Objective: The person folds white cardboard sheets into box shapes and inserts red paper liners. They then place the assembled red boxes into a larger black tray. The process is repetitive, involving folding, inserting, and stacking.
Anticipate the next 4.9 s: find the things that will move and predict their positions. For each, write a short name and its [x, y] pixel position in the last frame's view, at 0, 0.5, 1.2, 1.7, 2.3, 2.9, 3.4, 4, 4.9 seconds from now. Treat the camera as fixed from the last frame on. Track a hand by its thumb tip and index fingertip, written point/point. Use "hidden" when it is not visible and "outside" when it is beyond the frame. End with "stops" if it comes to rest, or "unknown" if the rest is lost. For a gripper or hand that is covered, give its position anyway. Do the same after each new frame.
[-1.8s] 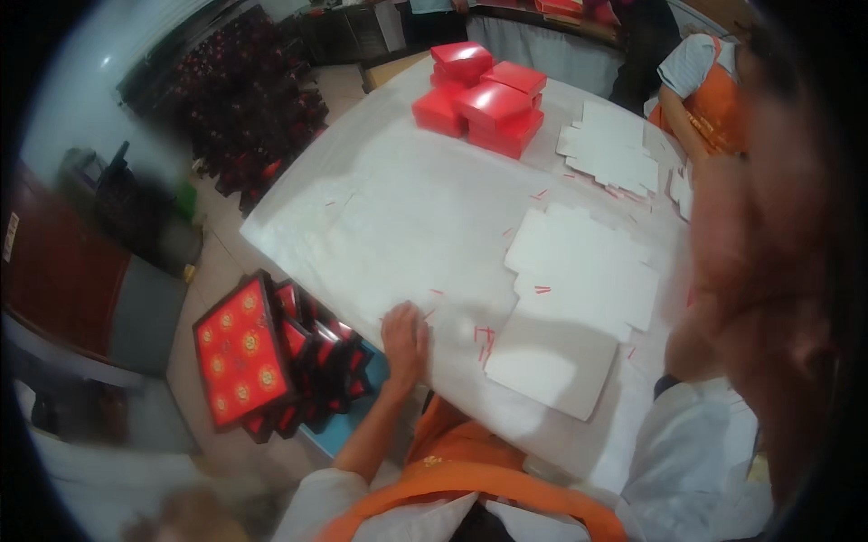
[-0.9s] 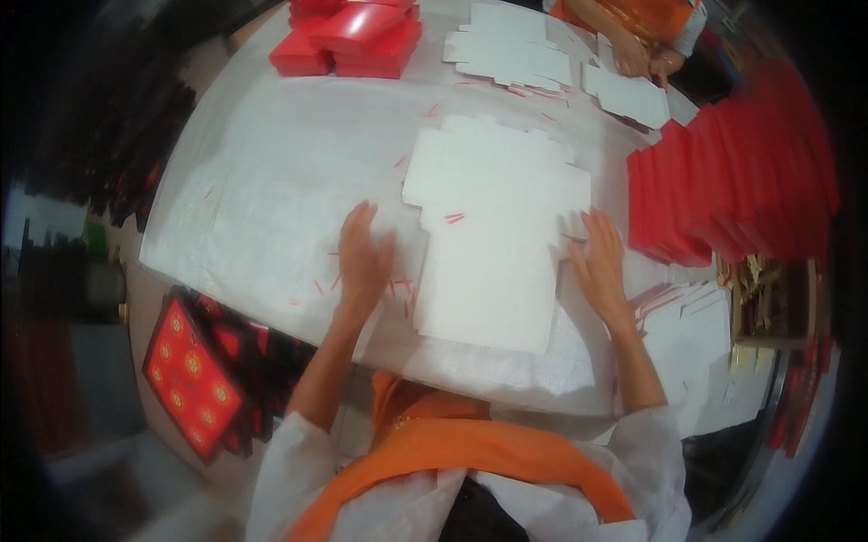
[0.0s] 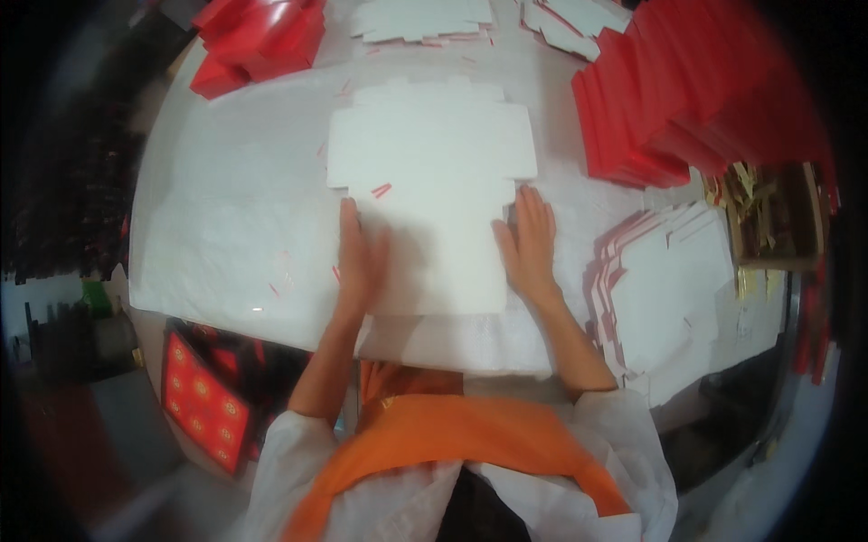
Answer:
stack of flat white box blanks: [667, 291] [667, 291] [666, 288] [624, 321] [458, 221] [451, 246] [371, 267] [395, 197] [425, 204]
left hand: [379, 232]/[350, 204] [413, 223]/[393, 179] [620, 241]/[620, 211] [519, 329]/[513, 274] [351, 225]/[348, 197] [403, 350]/[383, 316] [316, 343]/[235, 247] [325, 233]/[299, 209] [289, 179]/[290, 176]
right hand: [496, 228]/[520, 195] [561, 288]/[586, 247] [669, 349]/[667, 335] [621, 386]/[629, 362] [517, 307]/[511, 285] [505, 312]/[511, 277] [602, 302]/[600, 253] [445, 170]/[425, 134] [475, 199]/[467, 165]

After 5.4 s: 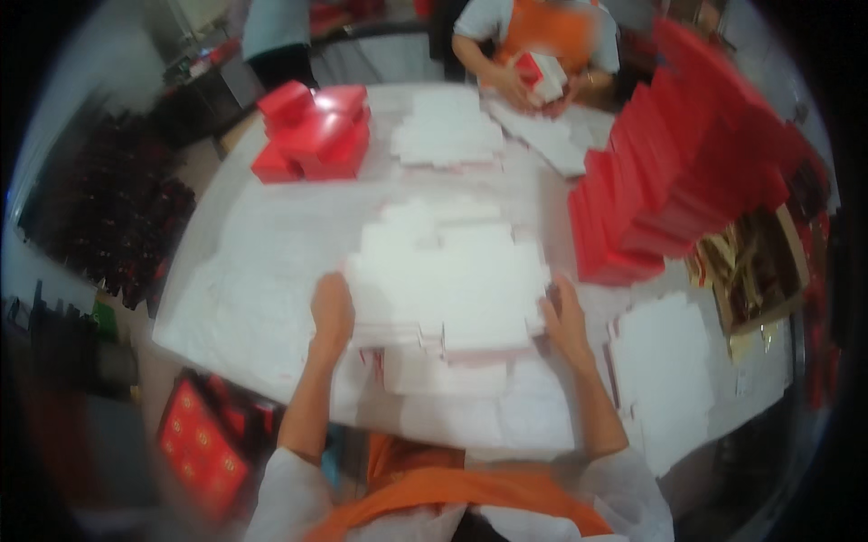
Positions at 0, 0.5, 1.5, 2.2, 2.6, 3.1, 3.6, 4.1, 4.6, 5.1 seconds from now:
red folding box with white inside: [445, 282] [441, 275] [456, 381] [461, 396] [461, 397] [462, 408] [457, 416] [457, 379] [457, 438] [456, 438]
left hand: [338, 285]/[338, 287] [342, 281]/[341, 262] [437, 361]/[428, 351] [450, 369]/[441, 365] [455, 372]/[449, 367] [460, 386]/[457, 380] [462, 392]/[459, 385] [418, 374]/[392, 332] [422, 415]/[417, 406] [430, 409]/[425, 401]
right hand: [543, 299]/[552, 277] [550, 293]/[558, 273] [526, 372]/[509, 352] [502, 364]/[492, 345] [496, 370]/[482, 353] [497, 388]/[487, 366] [488, 411]/[489, 366] [488, 391]/[509, 339] [502, 407]/[494, 399] [496, 400]/[495, 395]

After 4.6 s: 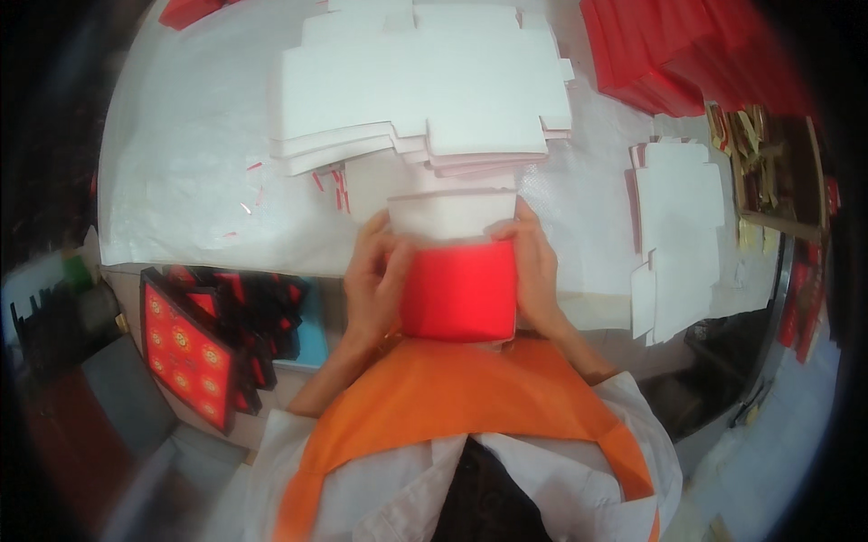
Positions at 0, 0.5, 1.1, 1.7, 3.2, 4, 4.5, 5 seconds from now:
red folding box with white inside: [457, 278] [457, 279] [459, 285] [464, 290] [525, 272] stops
left hand: [407, 248]/[399, 236] [419, 239]/[411, 228] [419, 242]/[409, 259] [436, 259]/[428, 254] [500, 249]/[497, 235] [503, 244]/[501, 245] [509, 257]/[503, 244] [491, 261]/[488, 238]
right hand: [514, 235]/[503, 224] [507, 226]/[506, 218] [508, 234]/[501, 244] [491, 250]/[485, 248] [552, 244]/[546, 232] [563, 241]/[564, 236] [567, 236]/[557, 235] [555, 265]/[554, 222]

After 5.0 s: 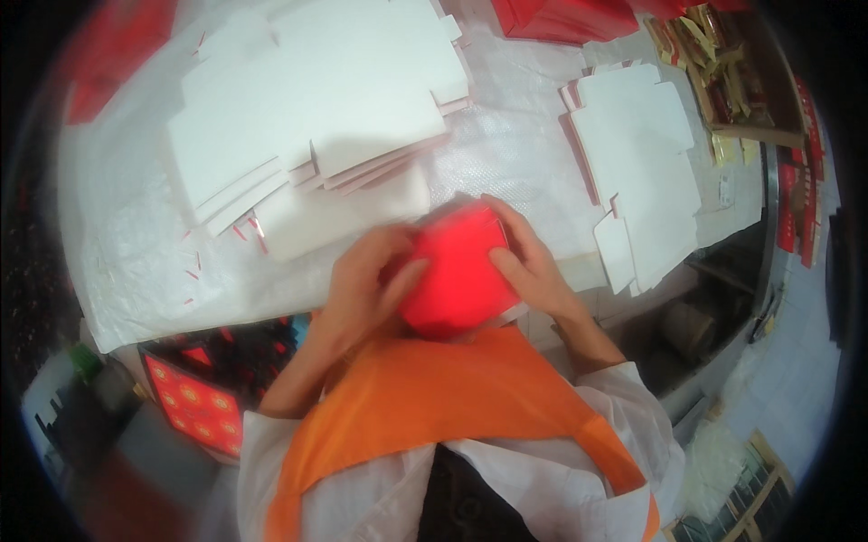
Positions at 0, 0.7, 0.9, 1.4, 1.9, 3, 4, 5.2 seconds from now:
red folding box with white inside: [454, 268] [407, 294] [406, 292] [420, 263] [395, 225] [382, 291] [397, 298] [405, 300]
left hand: [417, 266]/[407, 243] [391, 241]/[399, 235] [389, 239]/[396, 227] [352, 242]/[340, 185] [354, 224]/[296, 169] [344, 261]/[316, 208] [367, 283]/[344, 235] [379, 280]/[376, 254]
right hand: [491, 250]/[482, 201] [436, 257]/[406, 214] [430, 253]/[402, 209] [455, 218]/[436, 169] [487, 169]/[468, 129] [444, 244]/[435, 227] [471, 269]/[455, 259] [466, 259]/[443, 256]

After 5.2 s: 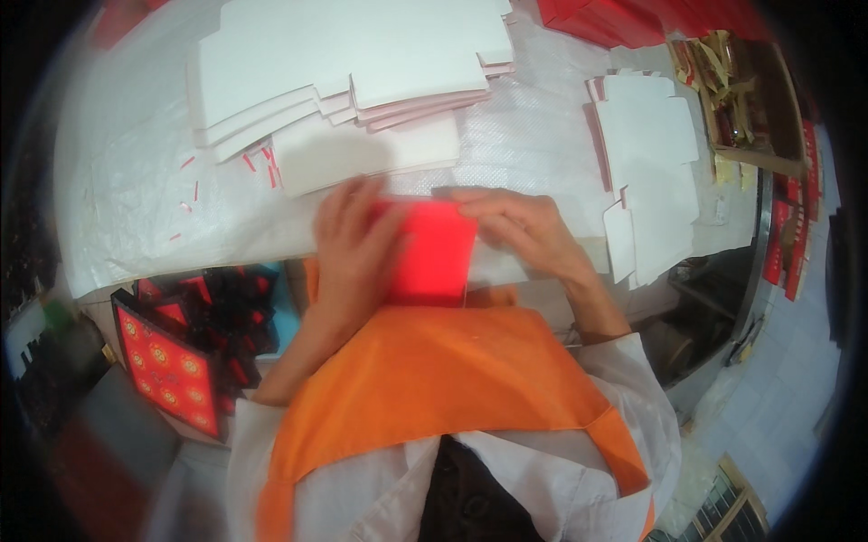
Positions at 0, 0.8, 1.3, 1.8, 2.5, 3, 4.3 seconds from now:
left hand: [393, 230]/[400, 197] [439, 223]/[436, 217] [439, 226]/[439, 221] [443, 221]/[444, 216] [440, 231]/[442, 224] [442, 230]/[444, 223] [445, 225]/[447, 219]
right hand: [487, 218]/[465, 212] [473, 219]/[454, 193] [475, 218]/[455, 189] [477, 218]/[456, 179] [479, 222]/[461, 212] stops

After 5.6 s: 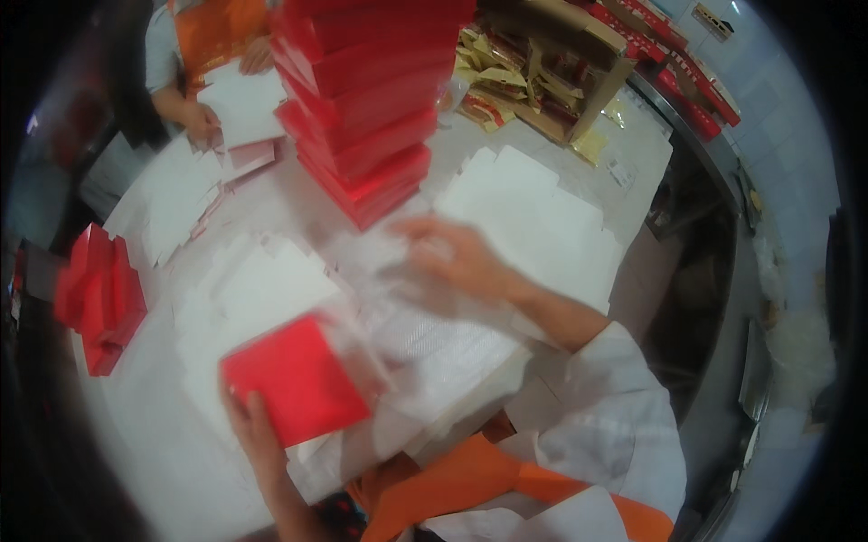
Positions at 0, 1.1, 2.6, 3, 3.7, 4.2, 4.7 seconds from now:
red folding box with white inside: [298, 377] [264, 382] [257, 422] [253, 417] [381, 462] [386, 457] [386, 454]
gold foil packet: hidden [527, 215] [294, 363] [275, 372] hidden hidden hidden
left hand: [252, 390]/[228, 365] [234, 405]/[205, 397] [237, 449]/[208, 435] [233, 446]/[211, 434] [364, 475]/[338, 452] [352, 464]/[339, 461] [355, 450]/[347, 441]
right hand: [412, 256]/[395, 229] [549, 221]/[524, 198] [299, 361]/[272, 308] [291, 379]/[262, 343] [369, 433]/[349, 425] [397, 406]/[393, 397] [383, 415]/[379, 408]

